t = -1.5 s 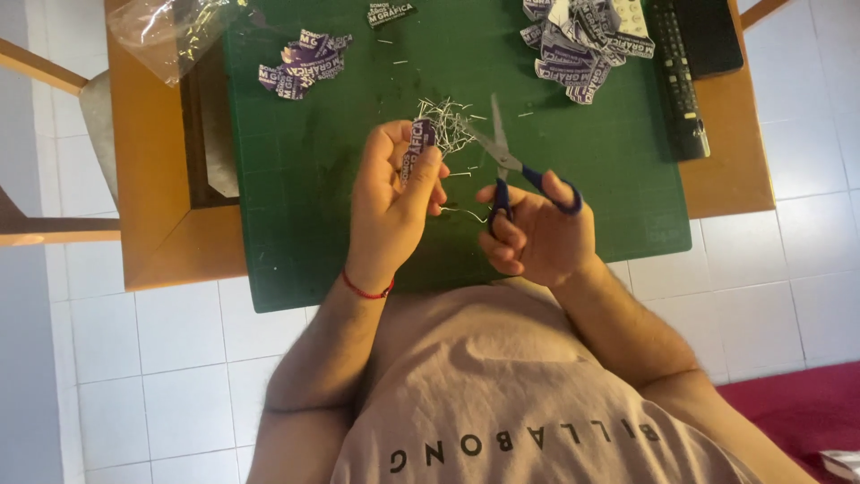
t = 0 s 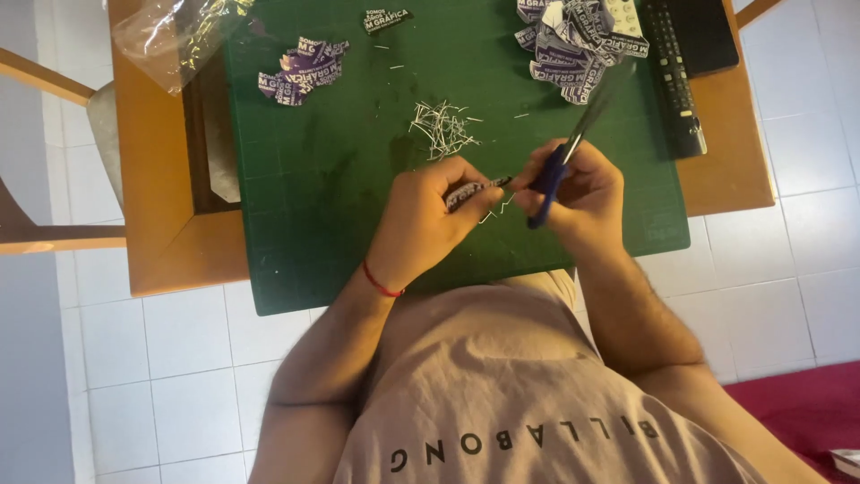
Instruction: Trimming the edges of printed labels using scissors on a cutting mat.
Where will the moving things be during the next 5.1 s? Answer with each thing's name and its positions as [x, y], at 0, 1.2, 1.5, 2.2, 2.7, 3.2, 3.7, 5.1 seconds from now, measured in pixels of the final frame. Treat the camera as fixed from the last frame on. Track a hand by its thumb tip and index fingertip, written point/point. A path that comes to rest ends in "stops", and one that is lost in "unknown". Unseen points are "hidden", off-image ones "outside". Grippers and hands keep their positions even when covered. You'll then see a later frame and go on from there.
blue-handled scissors: [564, 156] [543, 176] [501, 211] stops
purple printed label: [476, 191] [448, 161] [446, 166] [449, 168] [450, 171] [446, 173] [447, 174] [447, 163]
left hand: [495, 190]/[487, 189] [480, 169]/[481, 180] [475, 162]/[478, 176] [476, 162]/[479, 170] [477, 167]/[479, 172] [475, 170]/[475, 175] [475, 172]/[477, 174] [471, 177]/[473, 193]
right hand: [510, 199]/[533, 155] [526, 238]/[505, 179] [497, 274]/[475, 226] [495, 259]/[474, 213] [492, 262]/[475, 218] [490, 260]/[476, 221] [490, 259]/[477, 222] [505, 266]/[482, 231]

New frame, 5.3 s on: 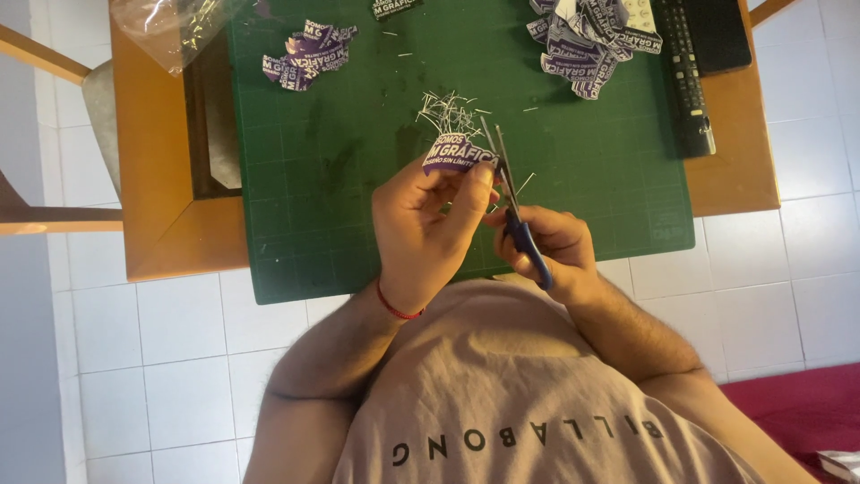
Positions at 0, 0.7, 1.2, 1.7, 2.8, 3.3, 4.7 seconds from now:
purple printed label: [461, 155] [455, 145] [450, 123] [476, 120] [483, 124] [482, 125] [527, 136]
left hand: [487, 169]/[486, 182] [479, 155]/[480, 172] [461, 153]/[432, 159] [481, 168]/[468, 136] [490, 172]/[481, 141] [490, 172]/[481, 142] [483, 168]/[459, 146]
right hand: [513, 260]/[490, 223] [508, 247]/[491, 219] [520, 241]/[492, 210] [503, 262]/[483, 224] [500, 255]/[483, 218] [500, 256]/[486, 221] [509, 257]/[489, 220]

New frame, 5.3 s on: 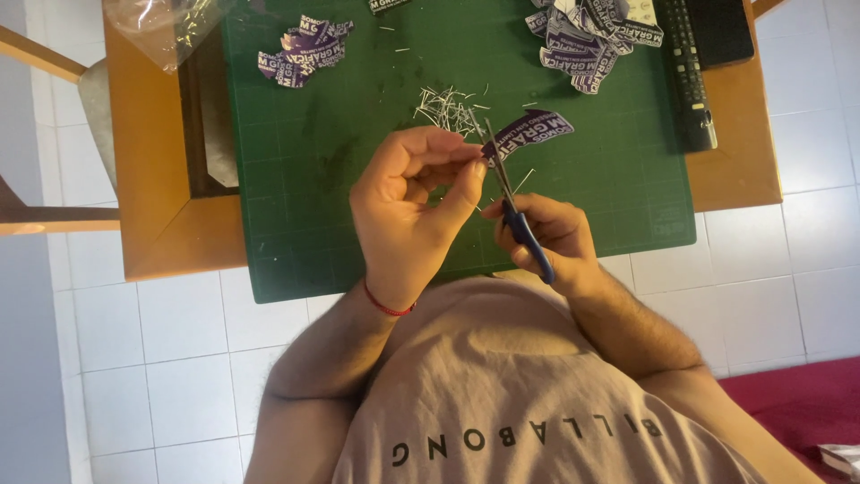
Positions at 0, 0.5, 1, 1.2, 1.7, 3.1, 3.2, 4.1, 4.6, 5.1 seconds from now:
purple printed label: [527, 133] [526, 133] [528, 133] [534, 132] [533, 137] [500, 145] [495, 155] [491, 157] [495, 145] [495, 147]
left hand: [483, 167]/[462, 145] [482, 165]/[458, 148] [481, 161]/[463, 148] [486, 168]/[469, 157] [487, 167]/[467, 159] [510, 178]/[500, 155] [506, 180]/[499, 169] [504, 180]/[501, 189] [490, 170]/[495, 179] [488, 172]/[487, 181]

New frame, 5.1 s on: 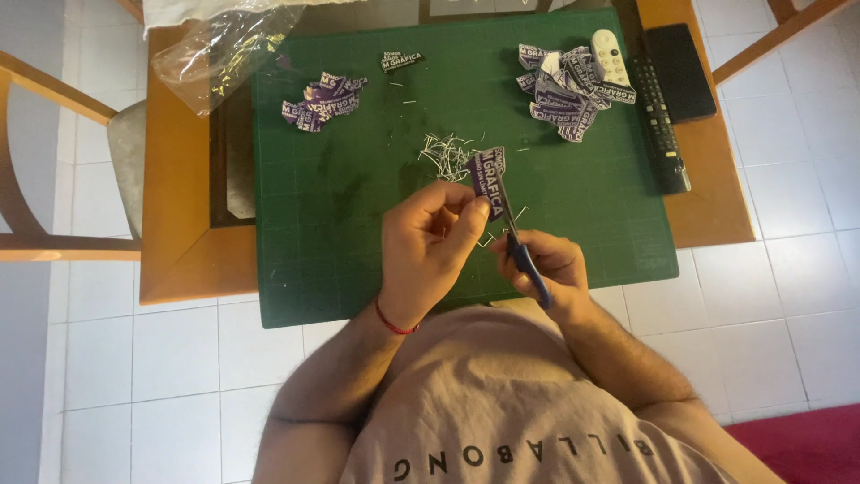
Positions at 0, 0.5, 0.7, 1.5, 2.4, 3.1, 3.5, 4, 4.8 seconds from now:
left hand: [483, 204]/[483, 212] [489, 208]/[490, 220] [490, 206]/[488, 219] [486, 207]/[482, 225] [507, 216]/[501, 234] [515, 218]/[504, 235] [497, 211]/[485, 211] [493, 207]/[492, 190] [490, 209]/[488, 191]
right hand: [514, 279]/[497, 252] [521, 281]/[497, 256] [523, 280]/[497, 255] [519, 287]/[503, 265] [517, 285]/[495, 257] [509, 283]/[500, 271] [511, 284]/[495, 258] [516, 284]/[501, 255] [516, 284]/[503, 257]

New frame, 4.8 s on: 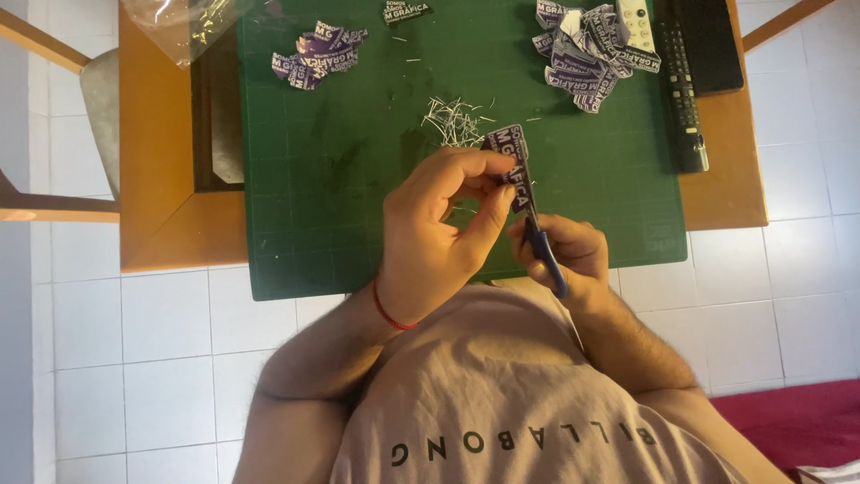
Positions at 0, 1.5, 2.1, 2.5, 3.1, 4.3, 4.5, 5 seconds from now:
blue-handled scissors: [531, 218] [540, 225] [543, 219] [541, 216] [517, 180] [525, 214] stops
purple printed label: [511, 165] [525, 183] [532, 182] [532, 185] [477, 148] [511, 172] stops
left hand: [507, 185]/[506, 164] [511, 188]/[517, 180] [519, 196]/[529, 182] [522, 202]/[529, 185] [483, 162]/[478, 148] [507, 182]/[488, 157] stops
right hand: [525, 266]/[512, 236] [534, 271]/[511, 240] [538, 270]/[511, 233] [530, 268]/[512, 237] [545, 194]/[497, 201] [511, 255]/[496, 230] stops

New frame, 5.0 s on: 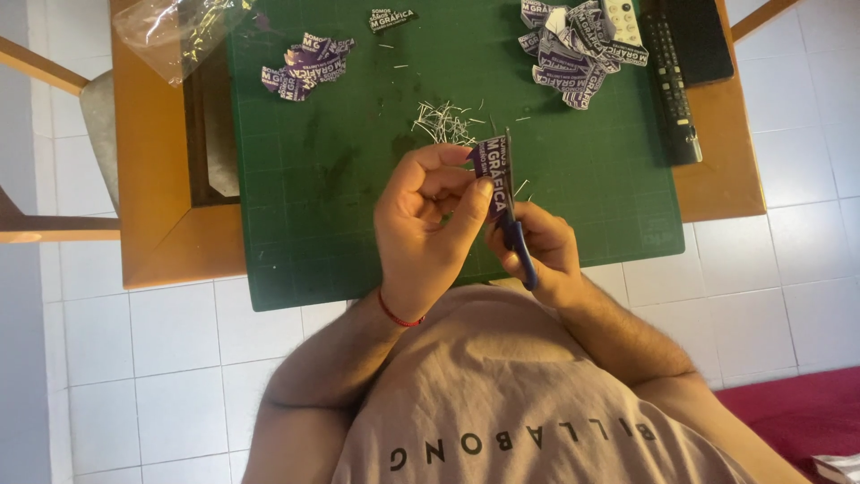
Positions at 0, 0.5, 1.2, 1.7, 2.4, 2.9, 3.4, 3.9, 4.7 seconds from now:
blue-handled scissors: [512, 212] [510, 213] [509, 215] [518, 222] [532, 213] [528, 210] [532, 215] [532, 218] [537, 225]
purple printed label: [493, 175] [494, 177] [492, 182] [502, 190] [520, 190] [518, 188] [519, 193] [516, 196] [518, 209]
left hand: [489, 184]/[471, 156] [482, 187]/[466, 151] [484, 178]/[480, 159] [494, 177]/[495, 182] [510, 191]/[513, 195] [512, 188]/[512, 191] [506, 186]/[512, 191] [498, 188]/[502, 198] [501, 187]/[506, 201]
right hand: [499, 257]/[486, 234] [509, 262]/[490, 233] [510, 266]/[490, 237] [518, 268]/[494, 249] [519, 269]/[503, 246] [517, 264]/[510, 255] [517, 268]/[497, 231] [519, 272]/[499, 243] [529, 282]/[508, 255]

